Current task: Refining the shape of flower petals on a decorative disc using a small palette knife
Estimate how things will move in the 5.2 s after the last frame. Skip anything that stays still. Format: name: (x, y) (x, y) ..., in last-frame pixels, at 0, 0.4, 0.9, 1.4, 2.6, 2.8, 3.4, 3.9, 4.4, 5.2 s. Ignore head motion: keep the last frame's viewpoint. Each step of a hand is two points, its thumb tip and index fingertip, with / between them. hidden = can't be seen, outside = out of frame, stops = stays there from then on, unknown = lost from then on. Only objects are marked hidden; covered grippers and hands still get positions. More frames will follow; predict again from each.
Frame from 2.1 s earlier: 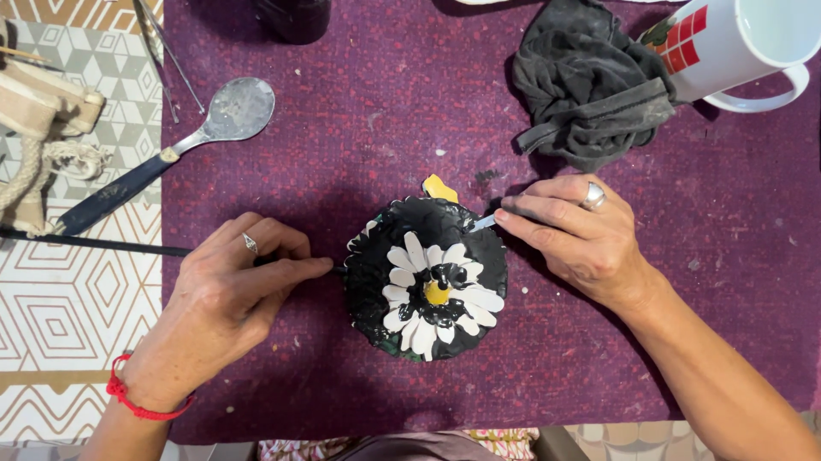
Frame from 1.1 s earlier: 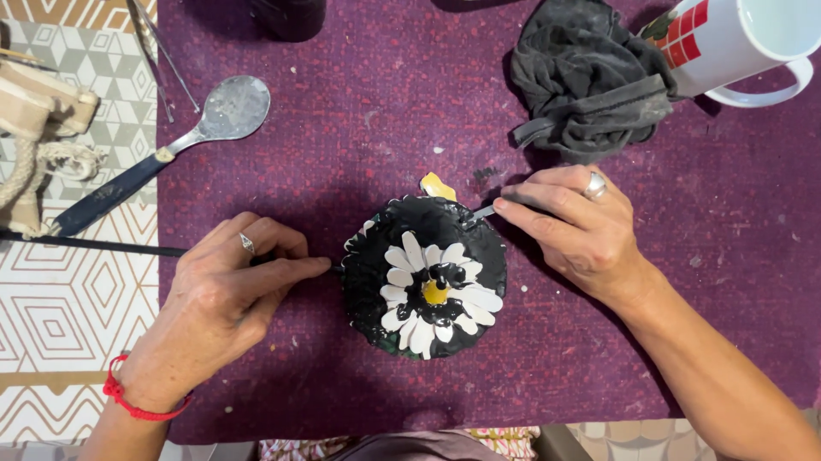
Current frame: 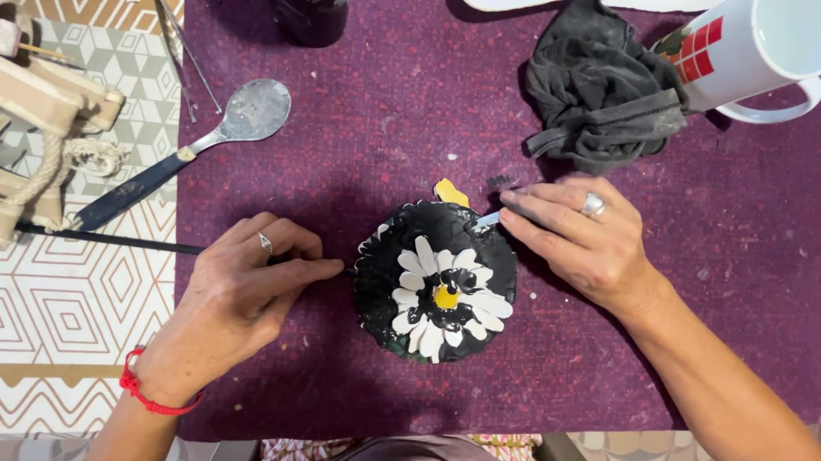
small metal palette knife: (493, 219) (504, 218) (491, 218) (505, 223) (510, 228) (522, 224) (501, 232) (503, 237) (508, 239) (503, 244)
right hand: (532, 229)/(504, 219) (536, 223)/(518, 218) (526, 238)/(503, 224) (540, 237)/(518, 229) (544, 242)/(522, 233) (540, 236)/(538, 228) (533, 237)/(512, 228) (543, 242)/(515, 235) (547, 250)/(520, 241) (545, 246)/(513, 243)

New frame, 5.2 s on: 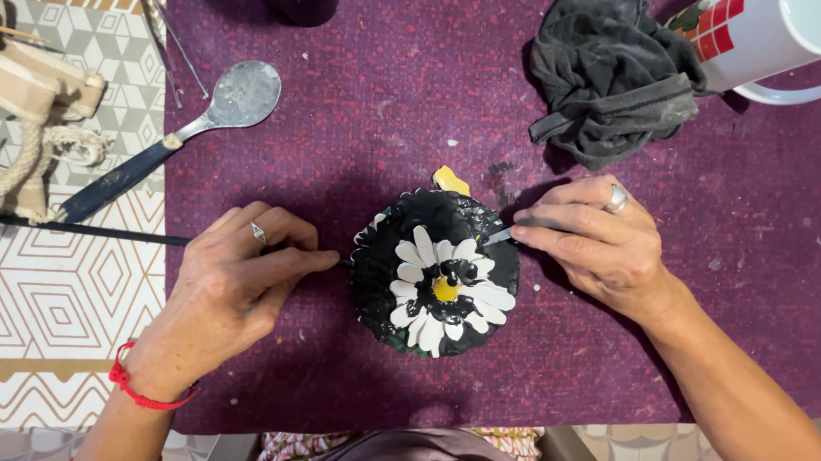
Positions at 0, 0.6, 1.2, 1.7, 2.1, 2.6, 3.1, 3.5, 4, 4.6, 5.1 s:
small metal palette knife: (504, 234) (515, 233) (508, 236) (521, 225) (514, 229) (520, 239) (517, 226) (518, 233) (521, 239) (527, 251) (517, 237)
right hand: (548, 235)/(514, 233) (553, 232)/(527, 230) (544, 233)/(518, 234) (564, 225)/(533, 223) (561, 233)/(524, 230) (567, 251)/(530, 240) (543, 231)/(529, 224) (552, 239)/(530, 234) (564, 247)/(531, 242) (576, 261)/(537, 253) (545, 242)/(529, 236)

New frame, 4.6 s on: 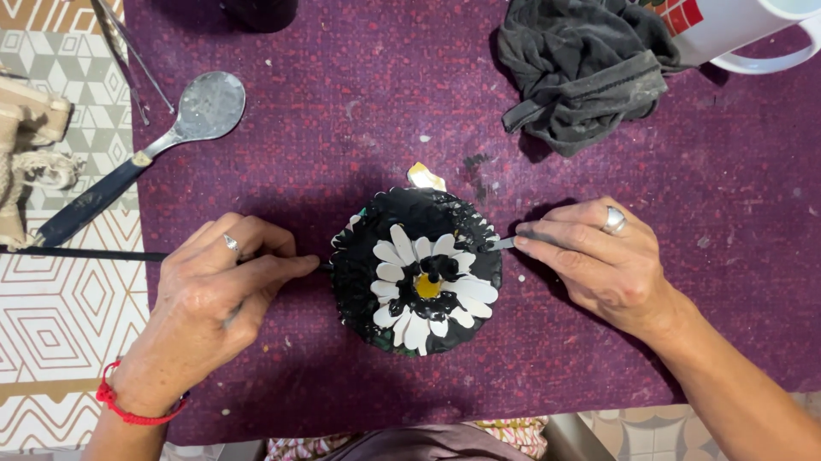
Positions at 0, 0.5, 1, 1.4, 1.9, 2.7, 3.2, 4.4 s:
small metal palette knife: (507, 243) (496, 230) (511, 232) (499, 232) (505, 235) (503, 246) (508, 247) (503, 239)
right hand: (555, 251)/(518, 244) (524, 234)/(508, 229) (536, 234)/(524, 228) (534, 233)/(511, 229) (537, 235)/(515, 232) (546, 249)/(515, 247) (544, 255)/(520, 249) (545, 237)/(511, 236)

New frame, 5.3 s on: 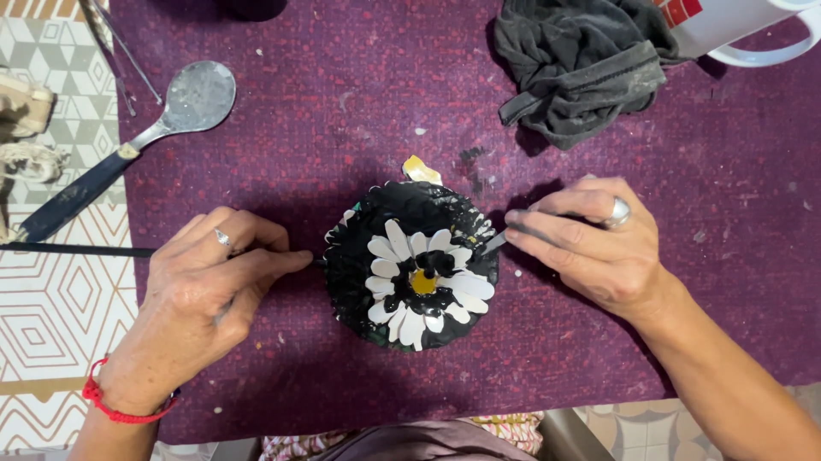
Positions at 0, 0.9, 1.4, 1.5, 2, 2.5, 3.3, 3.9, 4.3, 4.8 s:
small metal palette knife: (498, 241) (494, 246) (489, 247) (489, 248) (496, 250) (508, 251) (535, 173) outside outside outside
left hand: (263, 257)/(306, 262) (267, 257)/(307, 260) (264, 257)/(306, 262) (266, 257)/(305, 261) (266, 256)/(306, 262) (263, 255)/(306, 262) (257, 247)/(278, 242) outside outside outside
right hand: (526, 229)/(507, 229) (527, 233)/(505, 235) (520, 241)/(500, 237) (521, 242)/(500, 238) (526, 240)/(508, 240) (543, 246)/(519, 242) (565, 193)/(547, 176) outside outside outside

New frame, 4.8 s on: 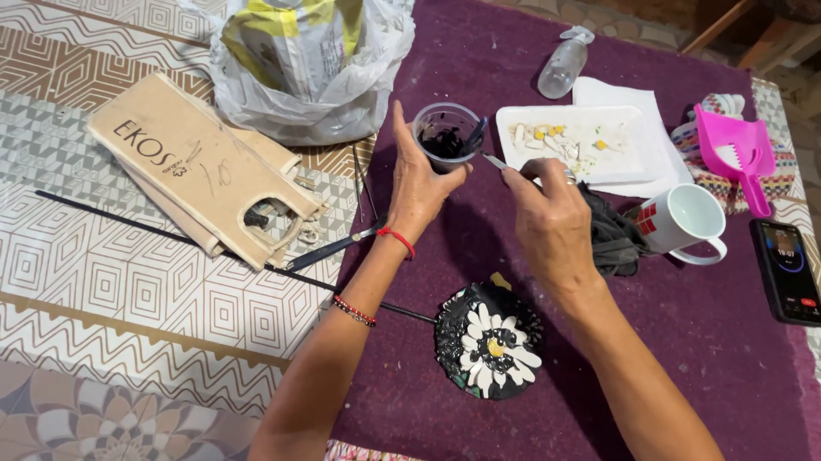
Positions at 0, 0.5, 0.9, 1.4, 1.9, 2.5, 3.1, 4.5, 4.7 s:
small metal palette knife: (498, 164) (576, 251) (562, 321) (574, 340) (567, 355) (553, 360) (561, 345) (557, 359) (557, 360)
left hand: (467, 170)/(394, 100) (436, 212)/(399, 142) (424, 331)/(430, 314) (422, 315)/(433, 313) stops
right hand: (524, 180)/(508, 172) (581, 259)/(578, 257) (577, 330)/(571, 316) (592, 350)/(588, 341) (578, 383)/(583, 353) (556, 374)/(554, 353) (570, 365)/(571, 345) (582, 376)/(565, 360) (583, 379)/(565, 362)

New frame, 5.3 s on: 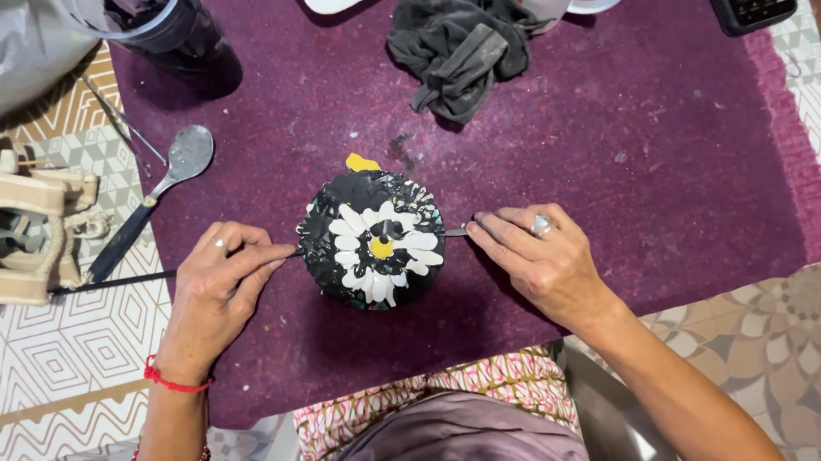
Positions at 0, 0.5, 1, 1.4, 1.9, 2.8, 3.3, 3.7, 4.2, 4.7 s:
small metal palette knife: (460, 232) (454, 219) (436, 214) (436, 213) (433, 215) (436, 214) (441, 211) (463, 219) (465, 233) (470, 240)
right hand: (499, 238)/(471, 229) (481, 231)/(459, 221) (467, 224)/(444, 215) (461, 225)/(448, 221) (455, 221)/(444, 222) (470, 218)/(446, 216) (471, 224)/(448, 213) (502, 226)/(473, 218) (493, 233)/(478, 231) (500, 239)/(482, 241)

